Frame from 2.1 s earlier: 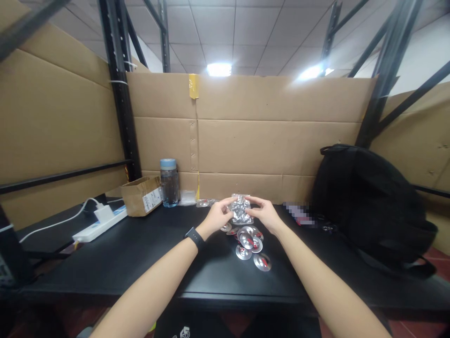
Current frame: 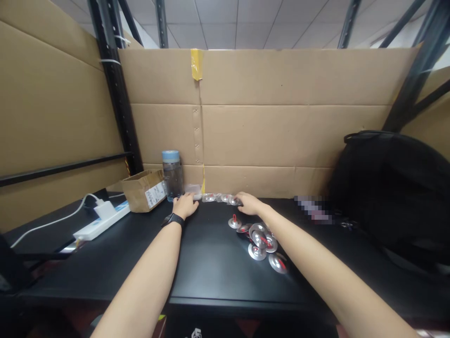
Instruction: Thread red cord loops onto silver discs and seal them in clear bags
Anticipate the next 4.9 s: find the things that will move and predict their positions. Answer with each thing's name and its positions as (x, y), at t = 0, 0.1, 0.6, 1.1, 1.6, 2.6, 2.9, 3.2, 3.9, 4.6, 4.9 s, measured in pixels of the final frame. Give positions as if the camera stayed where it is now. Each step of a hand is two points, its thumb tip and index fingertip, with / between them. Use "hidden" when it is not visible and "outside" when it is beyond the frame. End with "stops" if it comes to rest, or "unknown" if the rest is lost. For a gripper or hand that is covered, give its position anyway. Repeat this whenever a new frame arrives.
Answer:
clear plastic bag: (233, 200) (231, 200) (242, 202) (258, 207) (259, 207) (247, 201) (245, 203) (245, 204) (217, 182) (194, 191) hidden
left hand: (197, 201)/(197, 194) (199, 201)/(196, 194) (196, 199)/(194, 195) (216, 196)/(216, 193) (251, 207)/(252, 198) (242, 205)/(238, 198) (245, 209)/(247, 206) (242, 208)/(239, 186) (217, 193)/(219, 193) (200, 201)/(205, 197) (223, 207)/(228, 198)
right hand: (240, 207)/(233, 199) (238, 206)/(231, 197) (246, 208)/(244, 207) (260, 208)/(259, 207) (262, 207)/(257, 202) (254, 205)/(258, 192) (253, 207)/(252, 204) (253, 210)/(252, 191) (255, 204)/(256, 186) (257, 205)/(256, 190) (257, 206)/(255, 194)

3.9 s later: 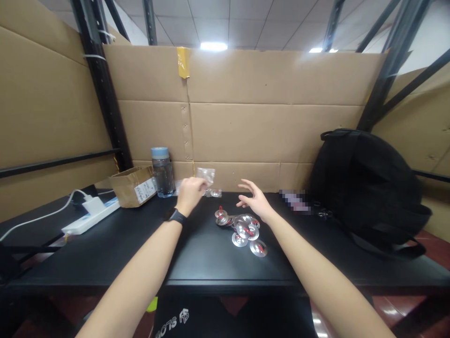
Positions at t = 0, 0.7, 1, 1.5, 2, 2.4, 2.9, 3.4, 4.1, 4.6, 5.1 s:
clear plastic bag: (205, 177) (184, 186) hidden hidden hidden hidden hidden hidden hidden hidden hidden
clear plastic bag: (214, 192) (214, 192) (214, 192) (215, 200) (211, 197) (230, 200) (235, 201) (235, 198) (234, 195) (234, 200) (236, 195)
left hand: (205, 187)/(208, 187) (190, 196)/(195, 192) (212, 201)/(217, 193) (214, 206)/(217, 198) (208, 196)/(211, 195) (229, 199)/(232, 194) (232, 216)/(232, 192) (232, 209)/(233, 203) (232, 195)/(226, 183) (233, 204)/(234, 187) (238, 214)/(238, 195)
right hand: (240, 197)/(241, 180) (242, 198)/(242, 184) (242, 199)/(241, 187) (242, 201)/(239, 193) (240, 204)/(238, 196) (238, 196)/(237, 189) (241, 195)/(242, 196) (243, 191)/(244, 192) (242, 191)/(244, 185) (242, 195)/(245, 185) (239, 202)/(240, 184)

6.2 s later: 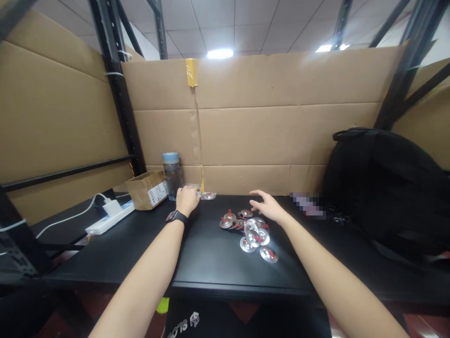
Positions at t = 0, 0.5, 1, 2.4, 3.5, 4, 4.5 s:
clear plastic bag: (208, 196) (209, 196) hidden (239, 200) (240, 203) (241, 197) (242, 198)
left hand: (196, 196)/(200, 192) (214, 203)/(214, 193) unknown

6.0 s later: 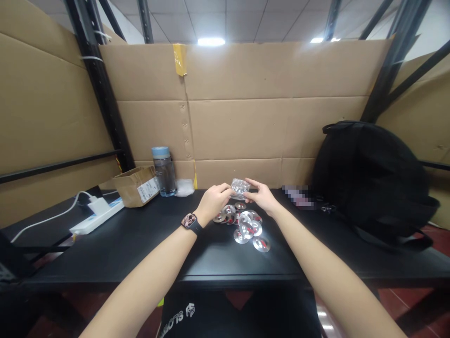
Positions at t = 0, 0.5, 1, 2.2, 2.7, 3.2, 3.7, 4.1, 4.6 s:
clear plastic bag: (239, 189) (241, 189) (235, 192) (186, 186) (186, 185) (186, 185) hidden hidden hidden
silver disc: hidden hidden hidden (219, 217) (219, 217) (220, 215) (237, 202) (240, 192) (238, 196)
left hand: (229, 196)/(235, 195) (230, 199)/(237, 194) (233, 201)/(233, 203) (190, 196)/(194, 192) (207, 199)/(207, 195) (221, 208)/(220, 210) (232, 199)/(231, 200) (227, 190)/(227, 189) (231, 198)/(232, 199)
right hand: (243, 193)/(245, 179) (242, 193)/(244, 180) (243, 185)/(237, 183) (242, 188)/(238, 190) (240, 200)/(237, 196) (237, 204)/(233, 202) (229, 214)/(230, 202) (233, 198)/(236, 186) (231, 203)/(230, 192)

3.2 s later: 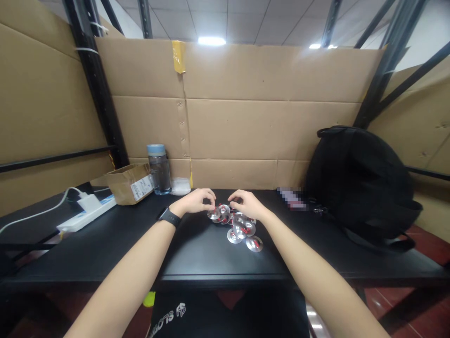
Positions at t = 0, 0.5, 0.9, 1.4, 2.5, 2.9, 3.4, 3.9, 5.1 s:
silver disc: (214, 214) (231, 202) (235, 192) (233, 195) (254, 203) hidden hidden hidden hidden
silver disc: hidden hidden hidden hidden (218, 214) (215, 207) (230, 196) (253, 197) hidden
red cord loop: hidden hidden hidden hidden hidden hidden (223, 194) (204, 205) hidden
left hand: (215, 207)/(215, 209) (227, 198)/(226, 199) (222, 190)/(222, 188) (226, 198)/(227, 198) (219, 220)/(221, 221) (216, 208)/(217, 209) (219, 194)/(220, 197) (204, 201)/(200, 204) (219, 218)/(219, 220)
right hand: (232, 204)/(228, 201) (224, 213)/(225, 202) (228, 197)/(231, 186) (225, 203)/(225, 191) (251, 208)/(251, 202) (243, 199)/(241, 193) (226, 204)/(227, 191) (250, 205)/(250, 196) (246, 204)/(245, 201)

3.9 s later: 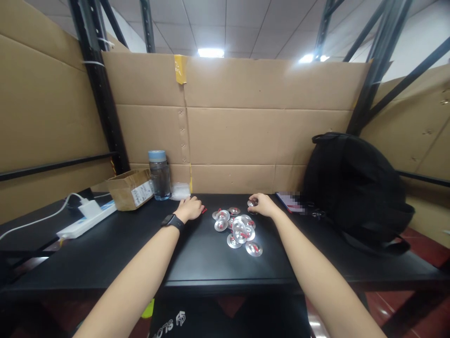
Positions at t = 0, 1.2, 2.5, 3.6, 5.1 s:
silver disc: (220, 224) (218, 222) (253, 209) hidden hidden
silver disc: hidden hidden hidden (225, 213) (231, 203)
left hand: (204, 206)/(200, 209) (218, 223)/(219, 225) (207, 211)/(203, 211) (223, 210)/(223, 210) (228, 203)/(227, 201)
right hand: (249, 210)/(249, 201) (245, 208)/(244, 205) (250, 214)/(252, 208) (232, 214)/(231, 207) (229, 204)/(232, 193)

